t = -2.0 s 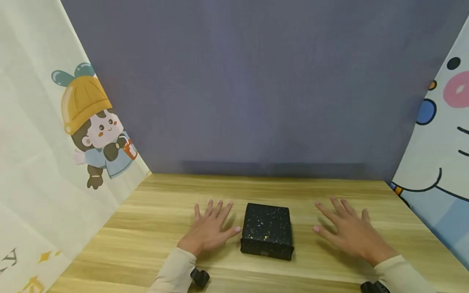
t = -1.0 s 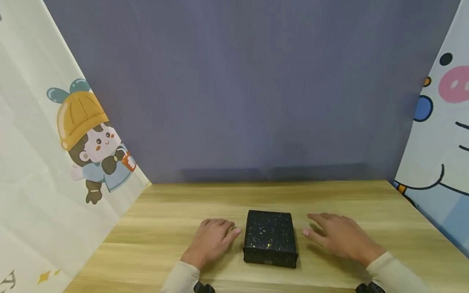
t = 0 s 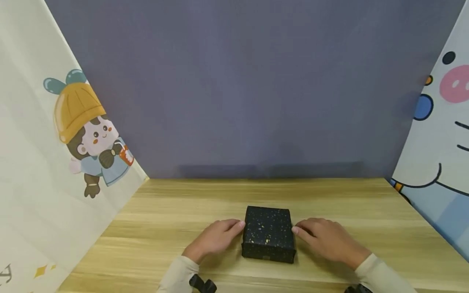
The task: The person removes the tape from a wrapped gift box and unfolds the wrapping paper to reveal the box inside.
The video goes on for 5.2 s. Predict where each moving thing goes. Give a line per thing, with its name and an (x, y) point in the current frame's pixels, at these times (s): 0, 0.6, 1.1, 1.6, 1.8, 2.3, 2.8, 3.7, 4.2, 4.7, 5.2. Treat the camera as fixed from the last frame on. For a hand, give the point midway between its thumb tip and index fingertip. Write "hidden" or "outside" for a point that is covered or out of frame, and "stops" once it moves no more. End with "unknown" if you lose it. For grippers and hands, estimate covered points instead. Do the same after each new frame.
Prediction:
right hand: (296, 231) (290, 223) stops

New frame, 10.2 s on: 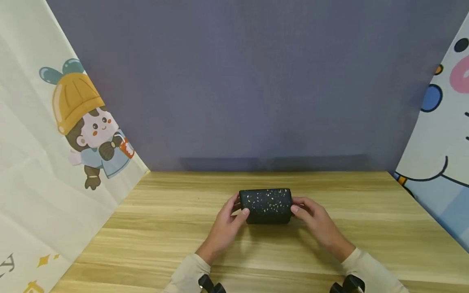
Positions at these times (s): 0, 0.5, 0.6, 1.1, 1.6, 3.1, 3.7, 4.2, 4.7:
gift box wrapped in black speckled paper: (266, 206) (267, 208) (267, 207) (267, 207) (270, 210) (274, 215) (274, 220) stops
left hand: (246, 201) (250, 204) (251, 204) (253, 209) (255, 214) (256, 217) (259, 217) (259, 215) (256, 213)

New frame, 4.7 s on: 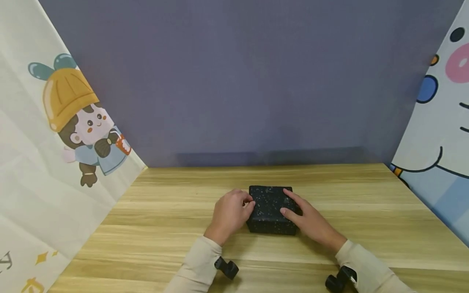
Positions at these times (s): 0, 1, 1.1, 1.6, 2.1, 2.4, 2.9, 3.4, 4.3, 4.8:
left hand: (256, 204) (253, 204) (254, 202) (255, 202) (251, 202) (249, 202) (250, 196) (246, 197) (244, 199) (240, 198)

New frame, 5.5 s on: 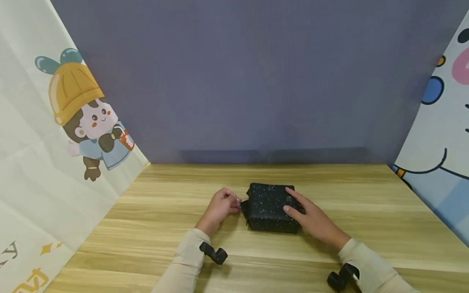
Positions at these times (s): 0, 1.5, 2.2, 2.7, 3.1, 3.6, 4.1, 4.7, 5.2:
left hand: (237, 199) (260, 204) stops

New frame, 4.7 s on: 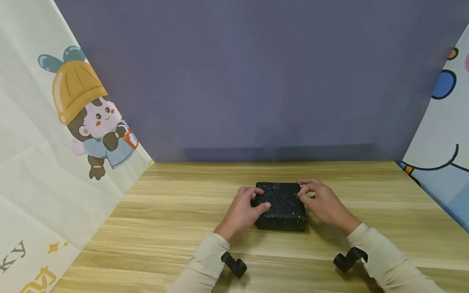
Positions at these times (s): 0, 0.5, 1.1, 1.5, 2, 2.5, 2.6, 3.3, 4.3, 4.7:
right hand: (304, 197) (305, 197) (307, 198) (309, 198) (312, 197) (315, 194) (316, 194) (307, 193) (308, 201) (310, 202)

